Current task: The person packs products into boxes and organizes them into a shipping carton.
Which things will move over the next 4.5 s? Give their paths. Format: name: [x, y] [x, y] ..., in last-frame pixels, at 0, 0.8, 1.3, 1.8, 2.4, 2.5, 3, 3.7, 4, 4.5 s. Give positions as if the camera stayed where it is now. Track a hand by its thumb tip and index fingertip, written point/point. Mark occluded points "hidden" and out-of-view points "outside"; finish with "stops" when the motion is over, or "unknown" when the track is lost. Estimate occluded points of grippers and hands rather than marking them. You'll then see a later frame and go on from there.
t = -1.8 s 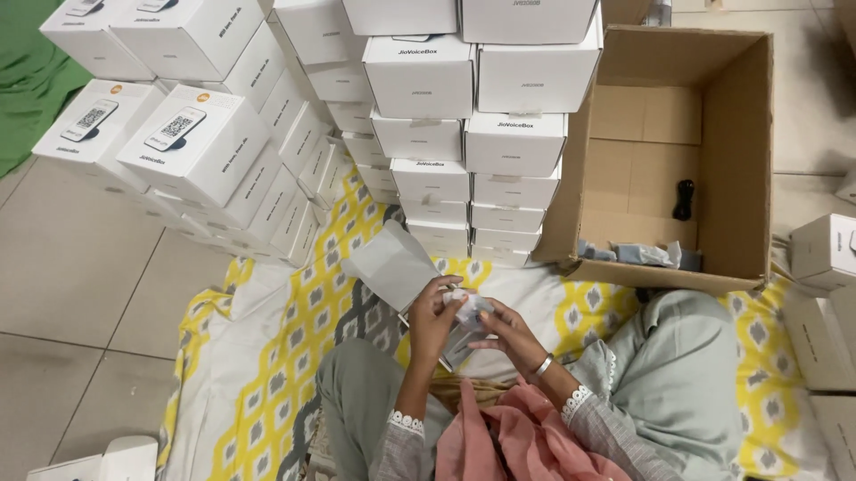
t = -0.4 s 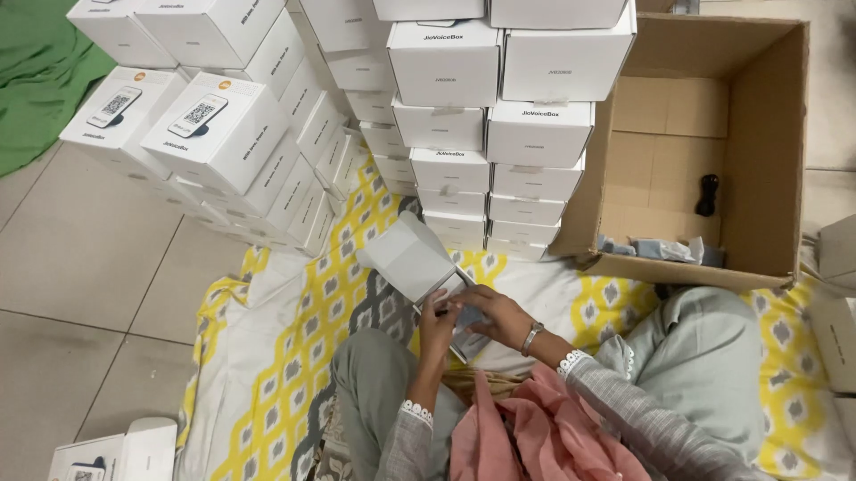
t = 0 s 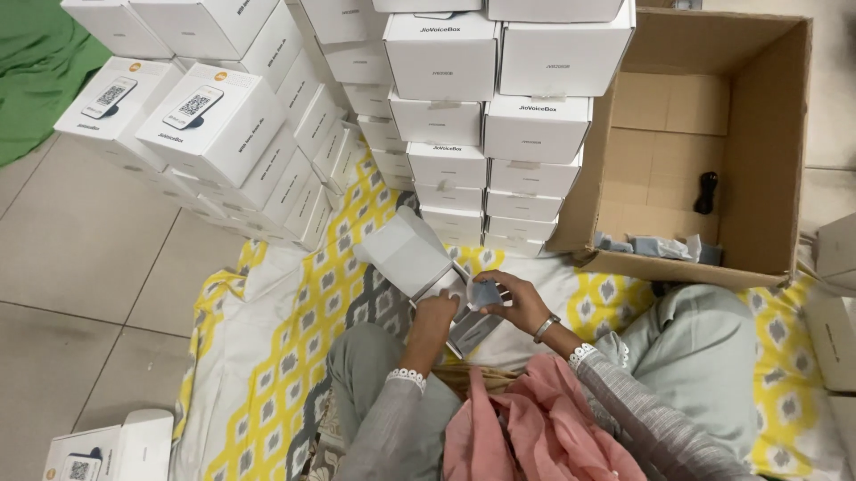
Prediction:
grey plastic-wrapped adapter: [484, 293] [482, 300] [453, 302] [449, 302] [448, 303] [449, 301] [451, 301] [450, 298] [450, 299] [448, 289]
left hand: [446, 310]/[451, 301] [445, 304]/[434, 283] [437, 310]/[435, 291] stops
right hand: [482, 313]/[476, 279] [486, 317]/[477, 287] [463, 307]/[440, 294] [463, 306]/[441, 292] [463, 307]/[442, 291] [462, 306]/[442, 289] [458, 304]/[445, 284] [462, 305]/[445, 286] [455, 317]/[447, 290] [451, 306]/[444, 292]

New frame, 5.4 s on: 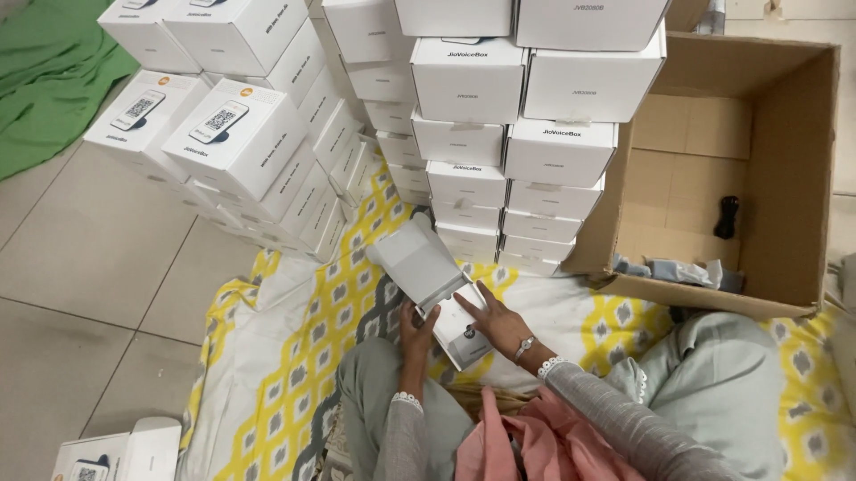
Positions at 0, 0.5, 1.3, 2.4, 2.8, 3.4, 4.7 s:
white JioVoiceBox box: [448, 302] [446, 300] [492, 314] [489, 317] [490, 319] [486, 317] [493, 301]
left hand: [438, 308]/[416, 295] [430, 307]/[424, 302] [453, 310]/[455, 280] [435, 301]/[448, 302] [439, 297]/[453, 305] [427, 285]/[445, 305] [459, 279]/[447, 285]
right hand: [475, 327]/[455, 293] [475, 324]/[455, 295] [498, 332]/[506, 329] [545, 328]/[531, 321] [542, 333]/[526, 323] [540, 324]/[533, 321] [535, 283]/[522, 276]

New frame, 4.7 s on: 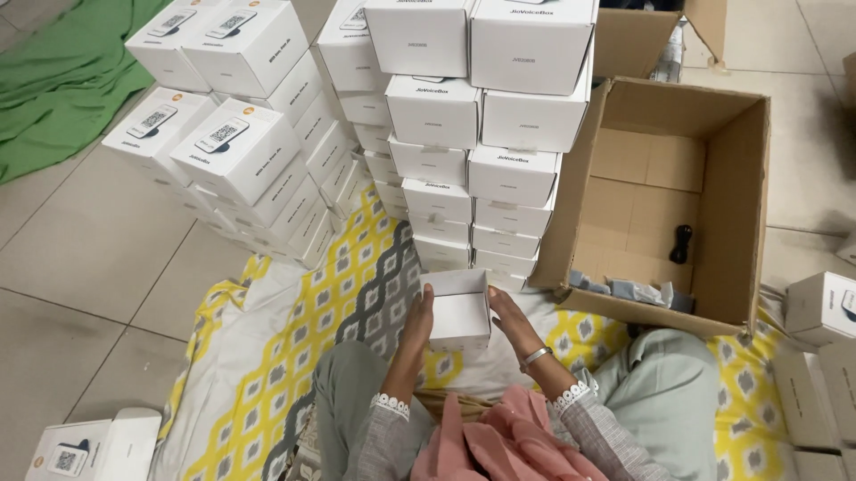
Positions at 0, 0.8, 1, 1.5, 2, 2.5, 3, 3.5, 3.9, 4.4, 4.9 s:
white JioVoiceBox box: [457, 309] [458, 316] [458, 316] [458, 315] [458, 314] [458, 325] [459, 312] [451, 322] [297, 155] outside outside
left hand: [428, 287]/[419, 293] [418, 285]/[428, 301] [414, 285]/[422, 295] [422, 278]/[428, 296] [425, 286]/[425, 295] [429, 269]/[420, 259] [445, 295]/[436, 290] [430, 300]/[437, 313] [264, 177]/[256, 152] outside outside
right hand: [494, 292]/[486, 287] [495, 283]/[491, 288] [494, 283]/[488, 279] [493, 279]/[483, 280] [490, 280]/[483, 283] [474, 239]/[474, 231] [476, 293]/[476, 290] [463, 301]/[477, 296] [336, 211]/[330, 138] [371, 49]/outside [373, 57]/outside

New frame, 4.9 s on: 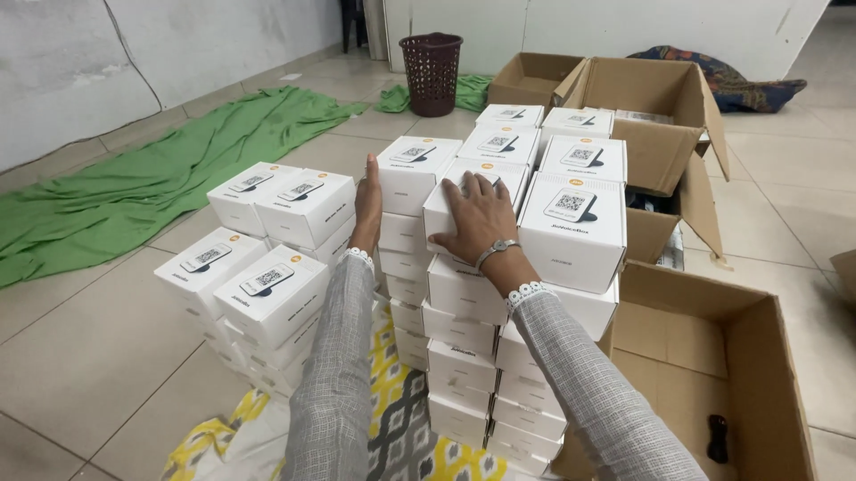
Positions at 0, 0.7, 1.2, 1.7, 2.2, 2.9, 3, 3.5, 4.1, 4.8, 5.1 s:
white JioVoiceBox box: [415, 171] [414, 222] stops
white JioVoiceBox box: [270, 291] [284, 280] [313, 293] outside outside outside outside outside outside outside [464, 480]
left hand: [372, 157]/[375, 174] [312, 307]/[267, 261] [345, 313]/[296, 275] outside/[451, 478] outside/[499, 478] outside outside [476, 480]/[474, 479] [441, 427]/[441, 437] outside outside
right hand: [430, 244]/[447, 180] [439, 237]/[451, 182] [450, 237]/[431, 188] outside outside outside outside outside outside outside outside

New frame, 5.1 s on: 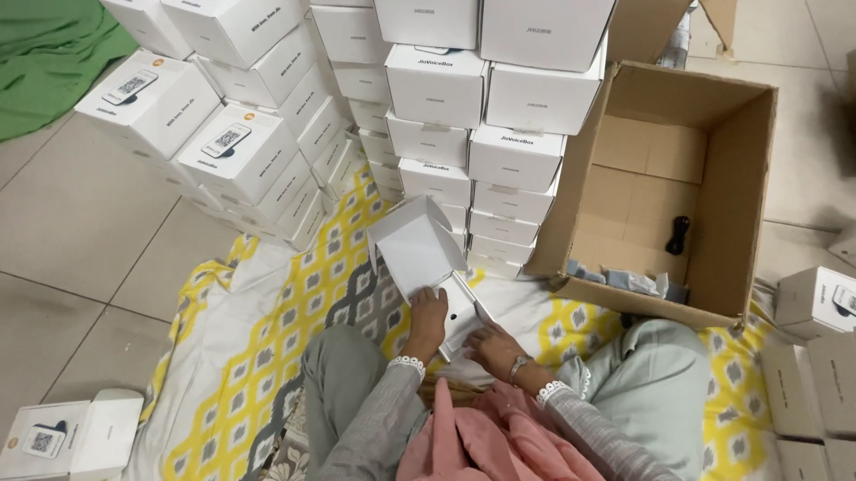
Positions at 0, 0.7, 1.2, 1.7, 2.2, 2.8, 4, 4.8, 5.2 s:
white JioVoiceBox box: [439, 285] [436, 283] [430, 281] [417, 278] [417, 278] [417, 278] [437, 286] [446, 281] [446, 281]
grey plastic-wrapped adapter: [584, 273] [584, 273] [584, 273] [584, 273] [584, 273] [584, 273] [584, 273] [500, 357] [513, 310]
coiled black cable: [678, 235] [678, 235] [678, 235] [678, 235] [678, 235] [653, 236] [464, 301] [468, 291] [468, 291]
left hand: [434, 314]/[439, 291] [452, 336]/[439, 296] [458, 328]/[455, 321] [535, 256]/[535, 246] [603, 263]/[599, 257] [575, 286]/[576, 274] [446, 311]/[443, 305] [500, 317]/[499, 313] [516, 314]/[507, 304]
right hand: [467, 356]/[465, 345] [468, 357]/[462, 343] [471, 353]/[465, 343] [532, 285]/[532, 276] [651, 243]/[659, 231] [666, 247]/[661, 243] [475, 315]/[469, 302] [503, 380]/[500, 346] [513, 329]/[526, 293]

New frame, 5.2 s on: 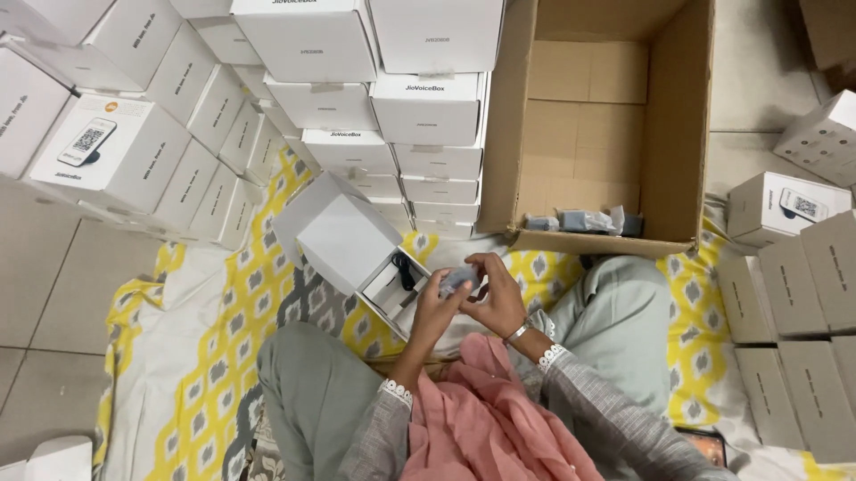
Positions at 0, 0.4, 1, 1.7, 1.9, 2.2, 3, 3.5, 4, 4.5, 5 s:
grey plastic-wrapped adapter: [459, 281] [435, 275] [435, 282] [449, 292] [455, 294] [456, 293] [415, 280] [407, 286] [404, 286] stops
coiled black cable: [404, 271] hidden hidden [408, 276] [410, 276] [413, 278] [397, 295] hidden hidden hidden hidden
left hand: [463, 284]/[454, 274] [434, 279]/[426, 265] [413, 259]/[422, 272] [403, 274]/[408, 265] [403, 273]/[411, 264] [411, 274]/[411, 267] [383, 293]/[387, 283] [403, 307]/[389, 281] [391, 301]/[389, 284] [388, 303]/[385, 283] [396, 303]/[383, 274]
right hand: [458, 303]/[466, 262] [449, 282]/[443, 261] [454, 301]/[448, 257] [458, 309]/[438, 275] [461, 313]/[446, 274] [461, 316]/[449, 275] [420, 297]/[400, 267] [422, 296]/[399, 278] [418, 292]/[394, 278] [411, 293]/[390, 271] [403, 303]/[395, 277]

